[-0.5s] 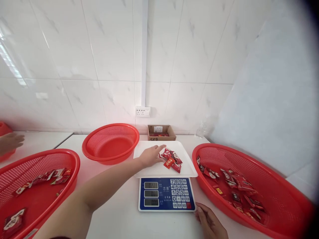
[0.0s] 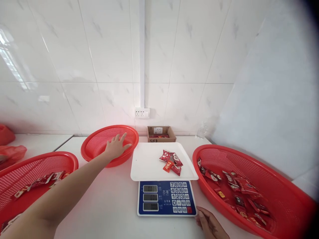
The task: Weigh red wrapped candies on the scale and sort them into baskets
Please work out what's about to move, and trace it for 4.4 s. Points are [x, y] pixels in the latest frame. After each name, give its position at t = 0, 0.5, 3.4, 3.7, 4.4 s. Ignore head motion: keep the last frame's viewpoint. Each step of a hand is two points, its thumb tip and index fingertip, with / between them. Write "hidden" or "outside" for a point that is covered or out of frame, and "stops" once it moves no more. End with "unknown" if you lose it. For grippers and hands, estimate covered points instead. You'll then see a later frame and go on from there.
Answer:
small red wrapped candy: [138, 152] [117, 149] stops
bunch of red wrapped candies: [171, 162] [174, 163] [107, 154] stops
handful of red patterned candies: hidden hidden [210, 172] [217, 173] [235, 177]
left hand: [131, 143]/[127, 133] [187, 177]/[182, 162] [138, 193]/[142, 188] stops

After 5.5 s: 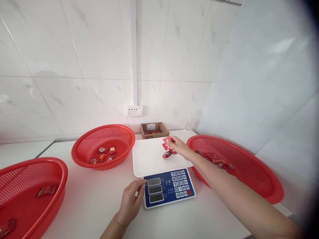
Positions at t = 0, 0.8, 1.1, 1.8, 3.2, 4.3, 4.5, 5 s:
handful of red patterned candies: [168, 147] [167, 151] [167, 152] stops
right hand: [166, 141]/[166, 140] [173, 149]/[168, 141] [175, 148]/[168, 141] [165, 154]/[162, 148] unknown

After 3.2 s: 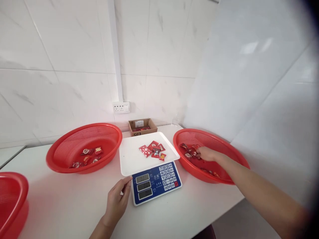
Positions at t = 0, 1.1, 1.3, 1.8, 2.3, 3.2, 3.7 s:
left hand: [130, 184]/[132, 179] [129, 184]/[133, 180] [130, 184]/[133, 180] [128, 183]/[131, 179] [127, 183]/[130, 179] [125, 183]/[127, 180] [108, 166]/[108, 163]

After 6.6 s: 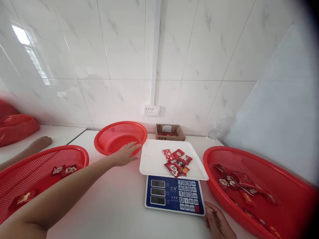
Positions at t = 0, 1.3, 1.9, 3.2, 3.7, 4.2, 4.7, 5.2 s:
handful of red patterned candies: [177, 160] [177, 160] [191, 159] [130, 141] [120, 149] stops
dark red candy packet with white label: [173, 169] [129, 134] hidden hidden hidden hidden hidden hidden
handful of red and white candy packets: hidden hidden hidden hidden hidden [231, 177] [220, 174] [224, 154]
left hand: [140, 157]/[141, 145] [136, 134]/[136, 136] [195, 168]/[191, 150] [136, 137]/[134, 137] [135, 161]/[135, 158] [139, 167]/[138, 164] stops

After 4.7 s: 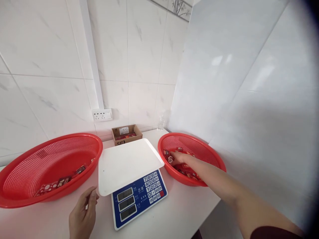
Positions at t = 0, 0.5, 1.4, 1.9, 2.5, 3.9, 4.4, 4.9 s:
handful of red and white candy packets: [171, 157] [170, 142] [140, 155] [135, 161] [137, 162] [133, 161] stops
left hand: [95, 194]/[95, 190] [94, 194]/[95, 190] [90, 190]/[86, 178] [70, 188]/[56, 183] [74, 189]/[68, 181] [79, 188]/[77, 181] [82, 187]/[80, 181] [83, 188]/[81, 181]
right hand: [189, 165]/[187, 165] [165, 144]/[165, 139] [136, 148]/[136, 147] [139, 148]/[135, 147] [142, 165]/[141, 161] [187, 172]/[186, 167] [197, 169]/[189, 157] [197, 157]/[195, 147]

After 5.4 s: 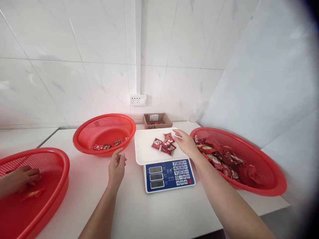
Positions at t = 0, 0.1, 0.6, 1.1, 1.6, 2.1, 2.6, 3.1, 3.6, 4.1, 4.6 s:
left hand: [124, 153]/[124, 150] [124, 153]/[123, 150] [126, 154]/[126, 150] [128, 154]/[128, 151] [153, 153]/[152, 145] [176, 138]/[174, 138] [178, 146]/[170, 136] [172, 139]/[165, 128] [116, 139]/[110, 130] [102, 141]/[87, 137] unknown
right hand: [174, 136]/[172, 130] [176, 138]/[173, 133] [204, 180]/[203, 188] [198, 181]/[195, 177] stops

